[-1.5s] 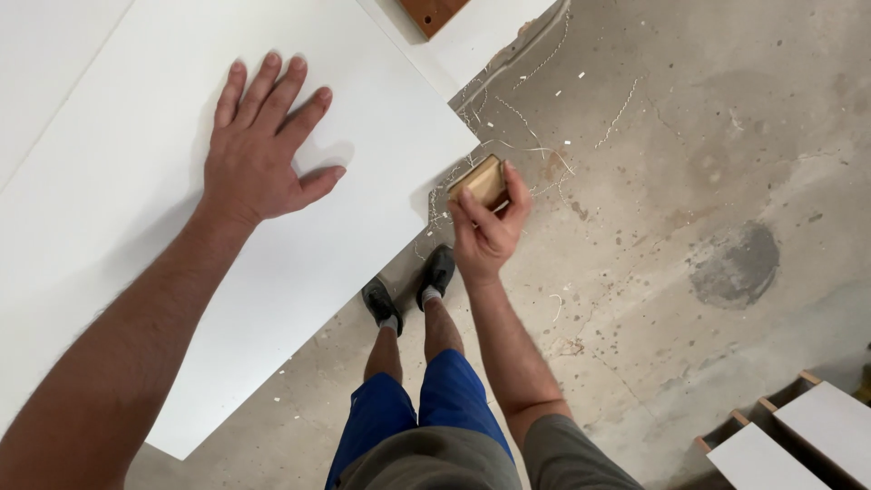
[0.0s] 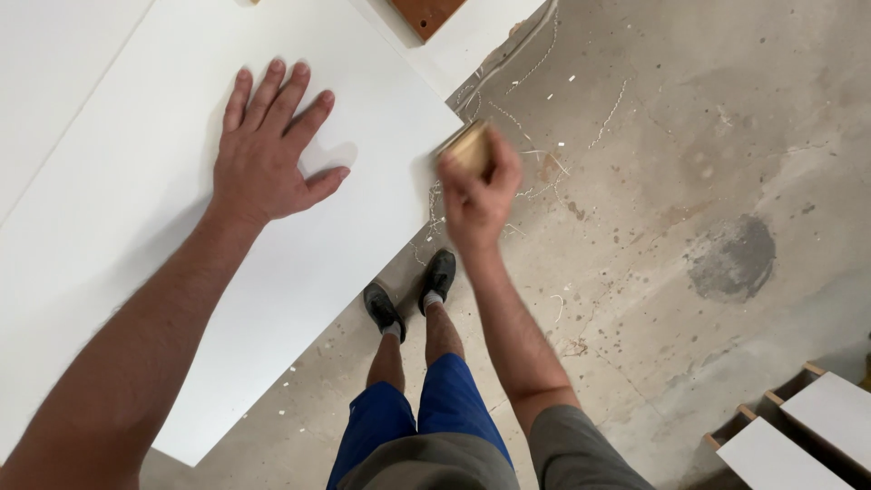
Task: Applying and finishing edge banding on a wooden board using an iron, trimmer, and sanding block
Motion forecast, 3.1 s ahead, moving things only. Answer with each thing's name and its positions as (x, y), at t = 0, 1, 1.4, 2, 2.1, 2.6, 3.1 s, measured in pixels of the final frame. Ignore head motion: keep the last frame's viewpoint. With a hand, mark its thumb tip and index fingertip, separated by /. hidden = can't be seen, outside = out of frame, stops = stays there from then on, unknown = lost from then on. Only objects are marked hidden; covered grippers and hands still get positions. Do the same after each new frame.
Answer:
wooden sanding block: (467, 150) (468, 138) (459, 151) (459, 215) (441, 235) (427, 208) (426, 269)
right hand: (445, 157)/(450, 149) (438, 163)/(439, 156) (435, 163)/(437, 156) (461, 227)/(464, 209) (433, 265)/(437, 237) (413, 239)/(418, 223) (409, 294)/(413, 275)

